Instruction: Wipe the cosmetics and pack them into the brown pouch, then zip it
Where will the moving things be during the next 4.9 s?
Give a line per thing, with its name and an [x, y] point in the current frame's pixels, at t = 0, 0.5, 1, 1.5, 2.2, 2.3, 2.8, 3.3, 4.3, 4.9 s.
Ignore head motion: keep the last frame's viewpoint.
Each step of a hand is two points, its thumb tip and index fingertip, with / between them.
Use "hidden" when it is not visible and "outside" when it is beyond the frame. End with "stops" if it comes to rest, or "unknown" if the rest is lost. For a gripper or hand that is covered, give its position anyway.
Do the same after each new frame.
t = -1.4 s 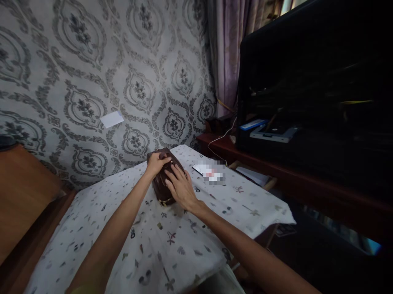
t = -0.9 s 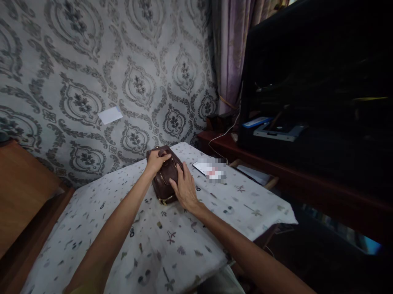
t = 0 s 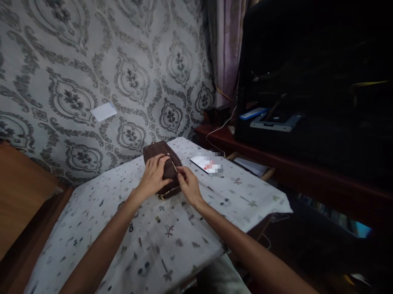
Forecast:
left hand: [170, 179]/[170, 158] [169, 179]/[173, 174] [169, 180]/[173, 173] [157, 166]/[160, 161] [158, 169]/[162, 165] [158, 170]/[162, 165] [160, 172]/[163, 167] [165, 168]/[166, 159] [166, 157]/[166, 159] [156, 166]/[159, 160]
right hand: [179, 174]/[174, 169] [180, 178]/[173, 168] [178, 177]/[173, 166] [165, 172]/[172, 156] [165, 172]/[171, 156] [165, 172]/[171, 156] [166, 172]/[172, 156] [168, 173]/[173, 157] [170, 175]/[170, 166] [170, 175]/[169, 166]

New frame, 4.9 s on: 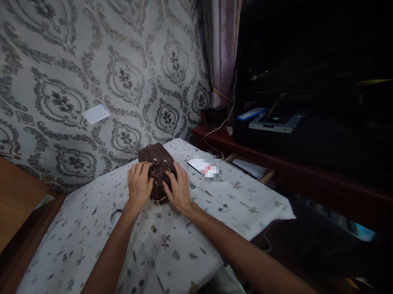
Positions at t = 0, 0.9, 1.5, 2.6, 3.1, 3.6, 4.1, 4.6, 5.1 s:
left hand: [150, 172]/[154, 165] [147, 177]/[151, 175] [149, 181]/[153, 180] [162, 163]/[163, 165] [164, 169]/[166, 169] [147, 177]/[150, 172] [149, 178]/[153, 172] [149, 182]/[153, 177] [153, 188]/[156, 182]
right hand: [165, 181]/[165, 171] [161, 183]/[164, 173] [161, 183]/[164, 172] [169, 179]/[169, 165] [170, 179]/[168, 165] [167, 180]/[167, 180] stops

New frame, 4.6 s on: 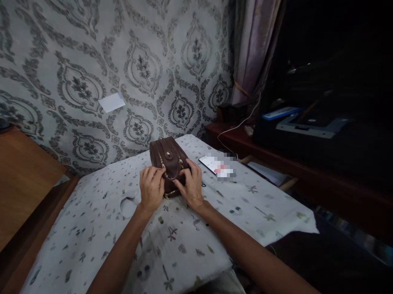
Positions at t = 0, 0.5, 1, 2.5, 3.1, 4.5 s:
left hand: [162, 174]/[166, 170] [165, 181]/[168, 176] [180, 171]/[184, 162] [164, 177]/[166, 174] [163, 181]/[169, 179] [183, 181]/[190, 179]
right hand: [174, 178]/[179, 176] [176, 176]/[179, 175] [185, 171]/[191, 160] [176, 174]/[188, 159] [175, 175]/[188, 159] [184, 176]/[188, 159]

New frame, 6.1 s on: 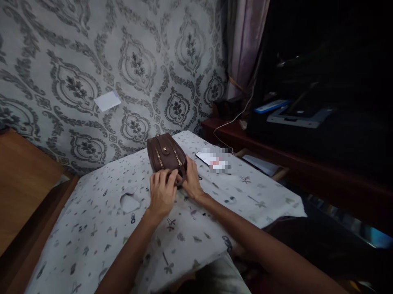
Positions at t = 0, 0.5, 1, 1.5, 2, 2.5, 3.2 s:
left hand: [174, 181]/[176, 172] [185, 183]/[187, 179] [185, 190]/[186, 181] [152, 156]/[148, 152] unknown
right hand: [175, 172]/[185, 154] [186, 174]/[186, 157] [189, 168]/[186, 157] [173, 144]/[171, 141] [178, 142]/[171, 143] [181, 143]/[173, 148] [216, 166]/[219, 155]

